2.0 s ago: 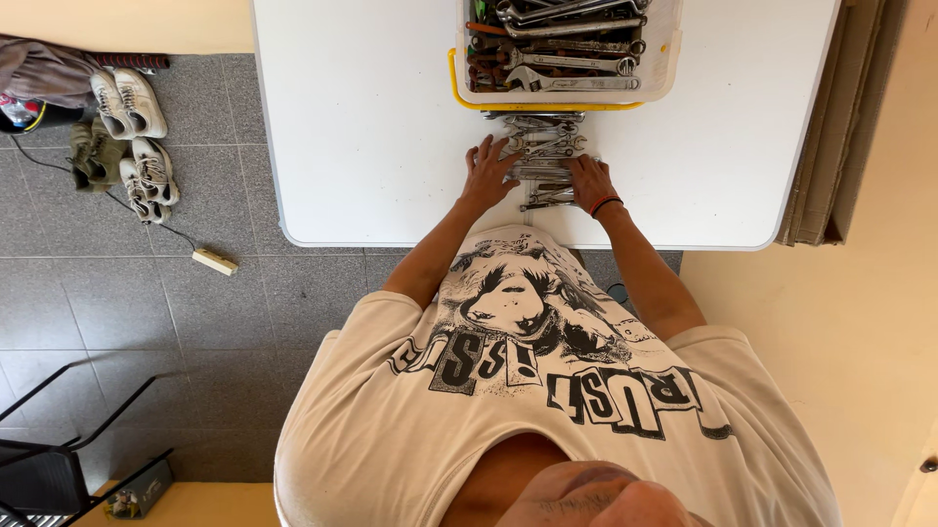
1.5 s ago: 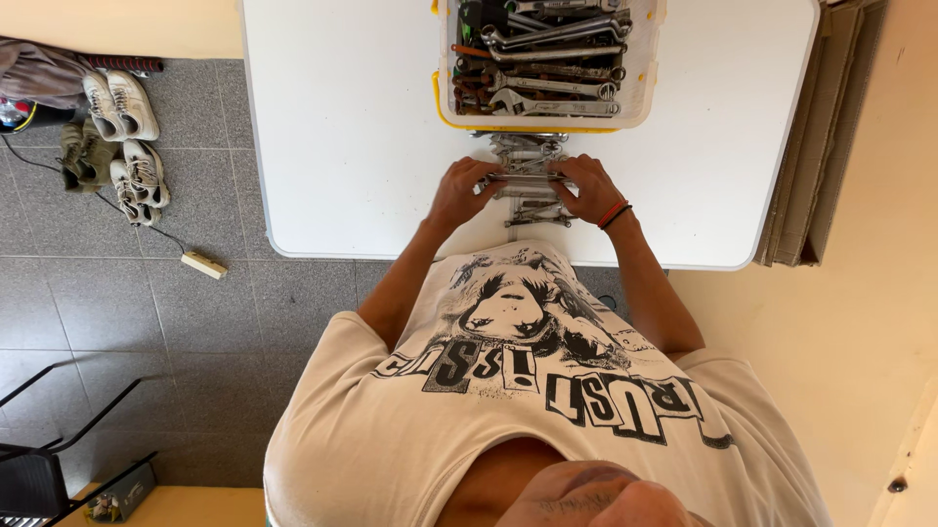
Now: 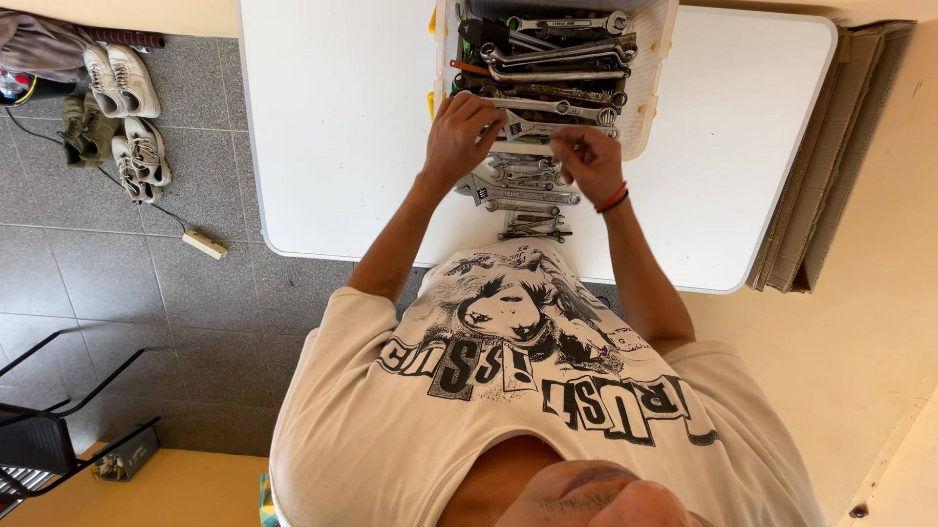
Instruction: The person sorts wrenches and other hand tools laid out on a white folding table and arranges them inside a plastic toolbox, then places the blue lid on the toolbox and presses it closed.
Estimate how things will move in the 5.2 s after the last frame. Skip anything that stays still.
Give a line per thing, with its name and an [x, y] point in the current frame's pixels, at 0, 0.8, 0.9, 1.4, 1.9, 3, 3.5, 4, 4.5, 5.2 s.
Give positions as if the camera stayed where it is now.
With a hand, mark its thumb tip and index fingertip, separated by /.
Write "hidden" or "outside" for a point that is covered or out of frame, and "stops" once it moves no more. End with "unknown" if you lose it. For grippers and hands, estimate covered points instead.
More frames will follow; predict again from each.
small silver wrenches: [533, 225] [532, 220] [532, 221] [525, 211] [526, 169] [515, 143] hidden hidden hidden hidden
small silver wrench: hidden hidden hidden hidden [542, 244] [542, 244] [542, 244] [542, 244] [524, 187] [543, 210]
left hand: [500, 121]/[497, 118] [511, 241]/[516, 228] [512, 241]/[515, 229] [507, 219]/[508, 209] [506, 177]/[504, 167] [492, 170]/[479, 158] [505, 174]/[502, 171] [497, 203]/[504, 181] [519, 206]/[515, 197] [514, 216]/[513, 211]
right hand: [557, 148]/[555, 141] [543, 237]/[546, 217] [545, 234]/[547, 219] [542, 221]/[542, 214] [554, 176]/[553, 163] [531, 155]/[536, 149] [557, 212]/[557, 211] [549, 196]/[553, 174] [552, 209]/[539, 197] [549, 208]/[550, 201]

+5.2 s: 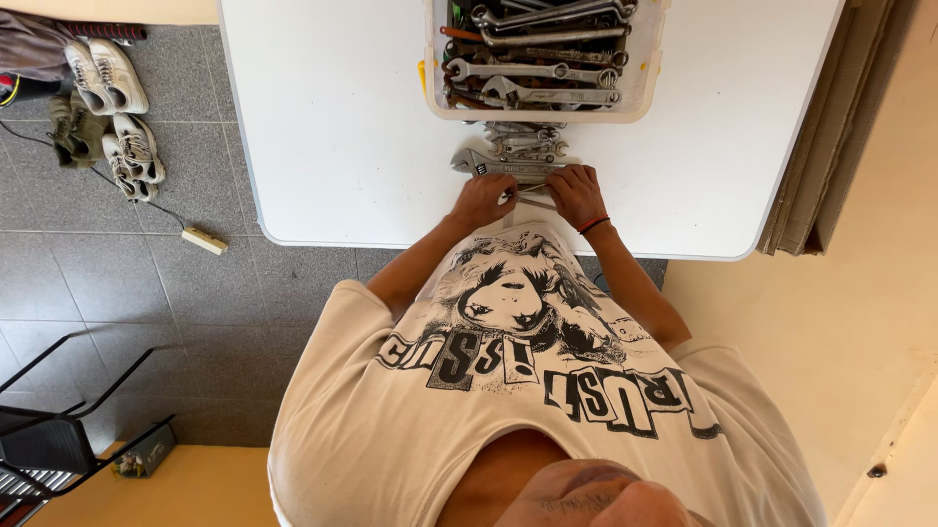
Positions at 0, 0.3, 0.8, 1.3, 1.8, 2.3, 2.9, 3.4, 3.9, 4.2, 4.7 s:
small silver wrench: [531, 186] hidden [478, 52] [467, 28] [477, 32] hidden hidden hidden hidden hidden hidden
small combination wrench: [536, 203] [536, 203] [536, 203] [536, 203] [536, 203] [536, 203] [537, 191] [525, 191] [519, 184] [524, 174] [525, 94]
left hand: [512, 197]/[510, 192] [505, 152]/[499, 150] [467, 88]/[468, 88] [461, 72]/[457, 77] [466, 64]/[464, 72] [499, 120]/[499, 96] [516, 213]/[530, 201] [512, 205]/[521, 198] [511, 196]/[506, 193] [507, 176]/[505, 172] [499, 106]/[499, 90]
right hand: [547, 187]/[548, 179] [551, 155]/[551, 145] [526, 108]/[521, 92] [528, 81]/[525, 79] [525, 78]/[534, 74] [549, 138]/[556, 139] [549, 199]/[550, 200] [537, 204]/[533, 197] [532, 197]/[530, 193] [543, 180]/[542, 170] [560, 100]/[564, 86]

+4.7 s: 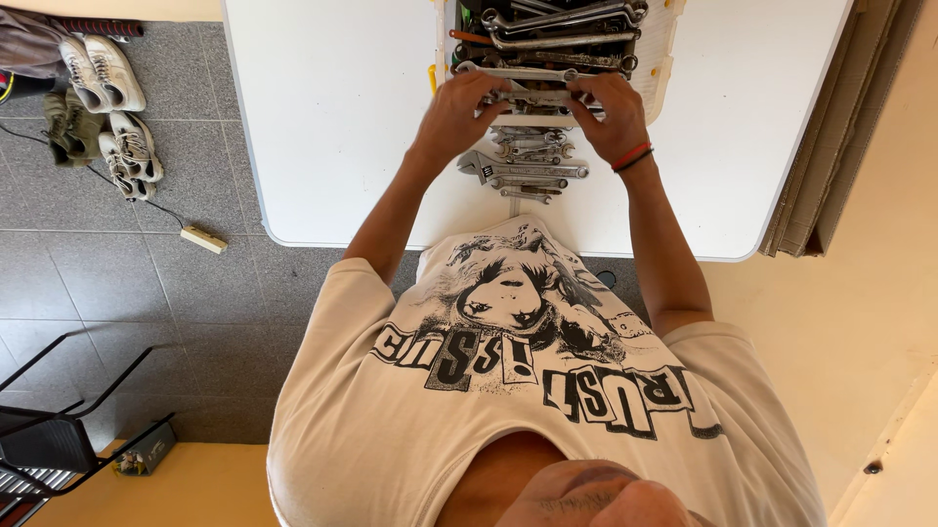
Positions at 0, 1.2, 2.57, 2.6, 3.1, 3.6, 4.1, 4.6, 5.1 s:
small combination wrench: [533, 95] [518, 76] hidden hidden hidden hidden hidden hidden hidden
large adjustable wrench: [522, 170] [522, 170] [524, 177] [525, 177] [521, 179] [521, 188] [534, 130] [552, 22] outside
left hand: [505, 105]/[506, 89] [471, 68]/[470, 80] [486, 188]/[476, 146] [486, 189]/[476, 146] [482, 191]/[473, 152] [481, 202]/[472, 161] [487, 139]/[473, 84] [499, 46]/outside [480, 20]/outside
right hand: [567, 101]/[571, 87] [543, 95]/[549, 76] [576, 183]/[577, 162] [576, 183]/[577, 164] [572, 185]/[574, 167] [581, 190]/[585, 170] [629, 123]/[626, 100] [637, 36]/[624, 5] [618, 9]/outside

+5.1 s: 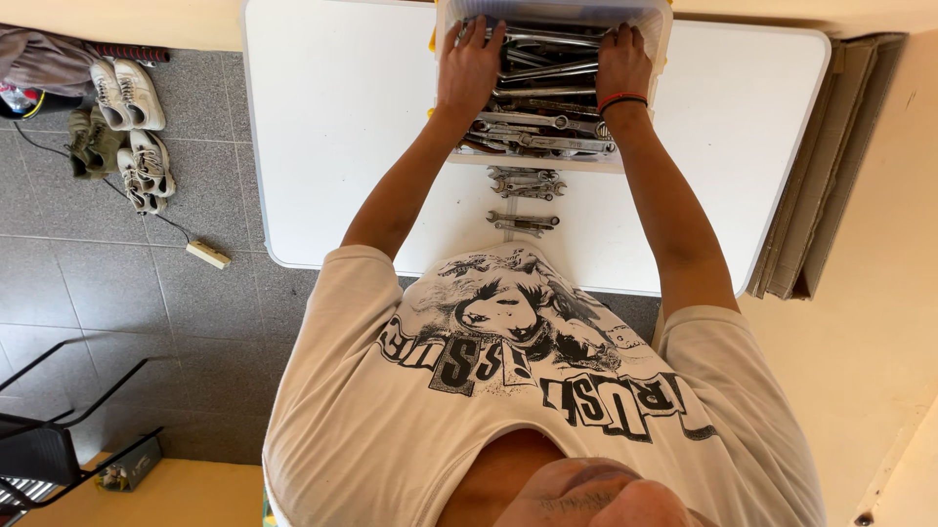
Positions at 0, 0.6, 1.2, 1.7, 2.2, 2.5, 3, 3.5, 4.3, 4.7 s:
long combination wrench: hidden hidden hidden hidden [527, 150] [526, 153] [529, 193] [542, 135] [537, 58] [532, 49]
left hand: [488, 53]/[499, 24] [497, 29]/[499, 27] [504, 103]/[505, 71] [499, 183]/[507, 152] [484, 147]/[474, 139] [482, 147]/[471, 139] [487, 201]/[483, 184] [488, 143]/[489, 124] [467, 57]/[476, 53] [462, 47]/[472, 33]
right hand: [614, 51]/[613, 29] [600, 72]/[607, 26] [570, 126]/[573, 108] [556, 195]/[557, 187] [566, 154]/[570, 147] [567, 149]/[571, 151] [577, 197]/[588, 187] [595, 146]/[610, 124] [579, 70]/[589, 49] [576, 62]/[584, 41]

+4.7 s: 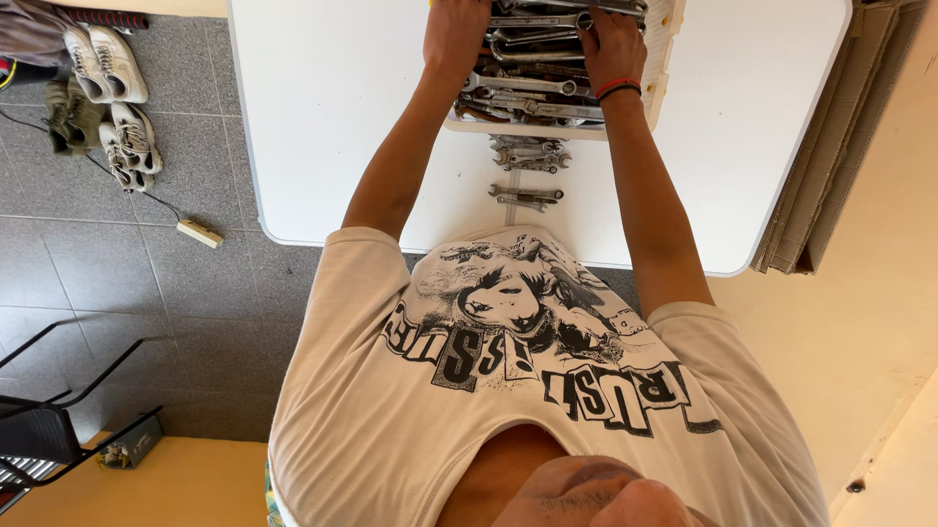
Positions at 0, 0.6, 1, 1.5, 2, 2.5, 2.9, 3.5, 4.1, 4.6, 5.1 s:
medium combination wrench: hidden hidden hidden [543, 129] [532, 124] [518, 131] [522, 145] [527, 59] [518, 37] [525, 51] hidden
left hand: [461, 19]/[471, 2] [492, 61]/[489, 51] [499, 107]/[471, 74] [507, 178]/[496, 141] [505, 125]/[490, 107] [493, 131]/[477, 116] [490, 148]/[484, 131] [483, 59]/[480, 41] [467, 34]/[471, 24] [472, 50]/[479, 27] [477, 107]/[477, 90]
right hand: [583, 33]/[591, 10] [584, 66]/[598, 70] [585, 127]/[594, 132] [574, 169]/[585, 144] [564, 129]/[571, 117] [551, 137]/[559, 132] [564, 148]/[573, 144] [579, 65]/[583, 63] [554, 34]/[566, 33] [564, 47]/[570, 37] [574, 139]/[569, 145]

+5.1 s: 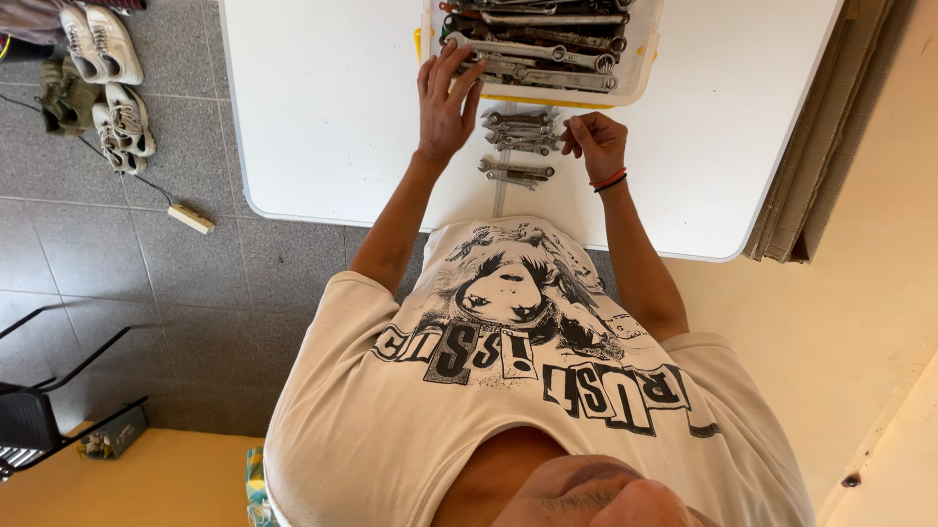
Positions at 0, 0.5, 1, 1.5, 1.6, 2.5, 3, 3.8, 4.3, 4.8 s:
few dark small wrenches: [519, 119] [519, 119] [525, 134] [525, 143] [528, 142] [529, 52] [527, 49] hidden hidden hidden
bunch of small silver wrenches: [522, 139] [522, 139] [522, 139] [522, 139] [522, 139] [522, 139] [522, 139] [522, 139] [528, 155] [531, 163]
left hand: [477, 82]/[477, 64] [494, 132]/[476, 96] [507, 153]/[508, 126] [490, 153]/[509, 137] [492, 154]/[512, 136] [499, 60]/[507, 44] [502, 56]/[503, 39] [506, 147]/[513, 118] [489, 157]/[505, 131] [493, 151]/[504, 135]
right hand: [573, 118]/[568, 124] [555, 135]/[548, 116] [542, 148]/[537, 126] [542, 147]/[543, 137] [545, 145]/[546, 136] [549, 60]/[552, 46] [547, 53]/[553, 38] [551, 149]/[555, 123] [555, 141]/[555, 131] [549, 145]/[554, 139]

